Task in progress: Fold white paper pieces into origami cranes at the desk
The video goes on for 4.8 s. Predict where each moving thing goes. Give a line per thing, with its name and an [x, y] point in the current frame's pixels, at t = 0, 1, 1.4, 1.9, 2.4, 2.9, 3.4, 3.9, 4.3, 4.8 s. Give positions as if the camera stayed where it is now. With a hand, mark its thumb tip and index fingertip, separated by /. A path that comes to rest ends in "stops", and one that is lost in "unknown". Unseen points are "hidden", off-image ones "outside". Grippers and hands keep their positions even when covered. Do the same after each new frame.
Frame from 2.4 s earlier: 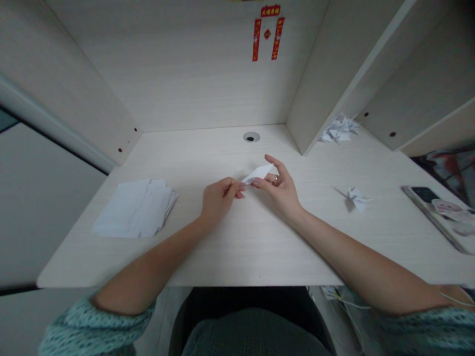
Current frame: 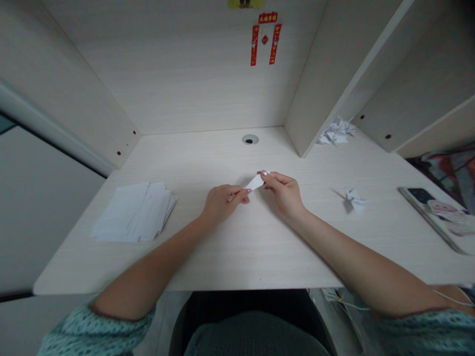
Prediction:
white folded paper crane: [256, 182] [260, 178] [256, 182] [250, 180] [250, 178] [249, 182] [246, 183] [245, 183] stops
left hand: [249, 191]/[248, 203] [249, 190]/[248, 202] [244, 183]/[249, 193] [250, 189]/[253, 193] [250, 190]/[252, 192] [252, 193]/[249, 185] [246, 191]/[249, 181] [245, 190]/[250, 185] [247, 188]/[244, 171] [247, 188]/[244, 174]
right hand: [262, 174]/[260, 180] [265, 170]/[261, 181] [256, 178]/[253, 187] [251, 185]/[257, 177] [251, 186]/[252, 185] [252, 187]/[251, 186] [253, 190]/[250, 189] [252, 189]/[249, 178] [251, 189]/[250, 181] [250, 190]/[251, 189]

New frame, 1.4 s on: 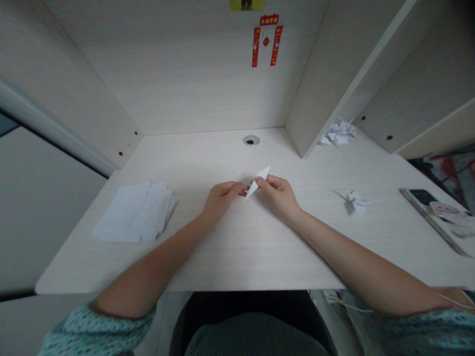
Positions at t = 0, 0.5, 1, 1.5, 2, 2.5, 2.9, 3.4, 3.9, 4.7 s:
white folded paper crane: [257, 183] [251, 181] [251, 179] [250, 183] [247, 184] stops
left hand: [245, 184]/[250, 194] [251, 190]/[254, 194] [251, 191]/[253, 193] [253, 194]/[250, 186] [247, 191]/[250, 182] [246, 190]/[251, 186] [248, 189]/[245, 172] [248, 189]/[245, 175] [249, 190]/[246, 180] [249, 191]/[243, 186]
right hand: [257, 179]/[254, 188] [253, 186]/[258, 178] [252, 187]/[253, 186] [253, 188]/[252, 187] [254, 191]/[251, 190] [253, 190]/[250, 179] [252, 190]/[252, 182] [251, 191]/[252, 190] [253, 192]/[252, 191] [249, 190]/[250, 188]

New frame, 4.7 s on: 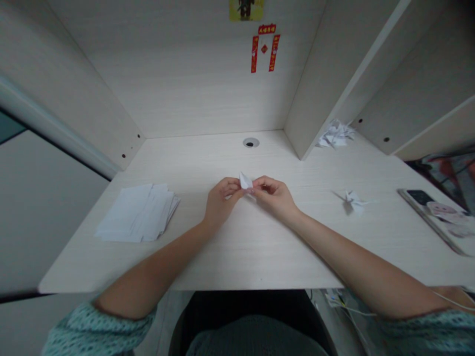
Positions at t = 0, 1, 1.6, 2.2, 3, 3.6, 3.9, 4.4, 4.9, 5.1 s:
left hand: [249, 191]/[243, 186] [248, 188]/[242, 187] [249, 191]/[242, 194] [246, 187]/[242, 187] [248, 190]/[246, 188] [248, 191]/[248, 191] [245, 188]/[245, 193] [244, 186]/[244, 190] [240, 182]/[240, 189] [239, 182]/[239, 189]

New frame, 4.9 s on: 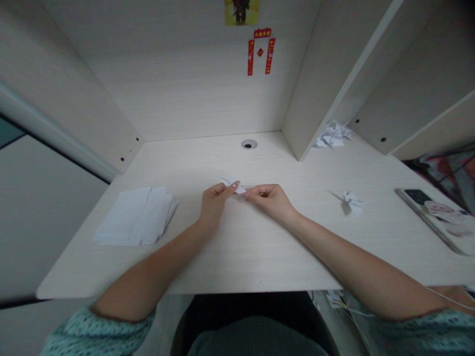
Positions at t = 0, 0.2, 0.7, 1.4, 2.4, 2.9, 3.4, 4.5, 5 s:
left hand: [238, 184]/[239, 191] [237, 184]/[238, 191] [218, 170]/[222, 171] [236, 182]/[242, 187] [240, 186]/[243, 191] [238, 185]/[241, 193] [236, 184]/[240, 190] [246, 188]/[244, 195] [246, 189]/[243, 198]
right hand: [244, 195]/[243, 198] [244, 195]/[245, 199] [245, 194]/[246, 198] [246, 194]/[242, 193] [249, 196]/[241, 184] [249, 196]/[239, 184] [250, 195]/[238, 184] [250, 197]/[244, 193] [247, 195]/[245, 194]

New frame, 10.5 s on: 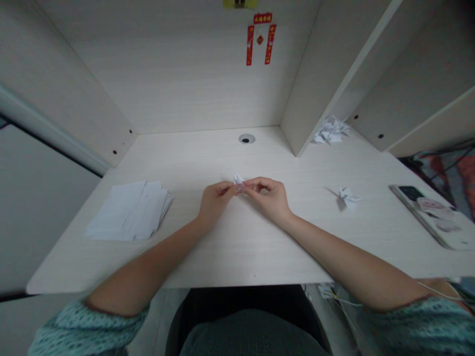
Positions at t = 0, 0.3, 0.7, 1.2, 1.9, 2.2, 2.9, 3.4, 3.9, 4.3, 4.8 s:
left hand: [242, 186]/[242, 194] [241, 183]/[243, 190] [241, 184]/[243, 191] [238, 182]/[237, 188] [234, 180]/[235, 185] [230, 178]/[233, 184] [242, 189]/[242, 181] [244, 190]/[242, 182] [244, 190]/[239, 181] [242, 188]/[240, 183] [243, 188]/[240, 192]

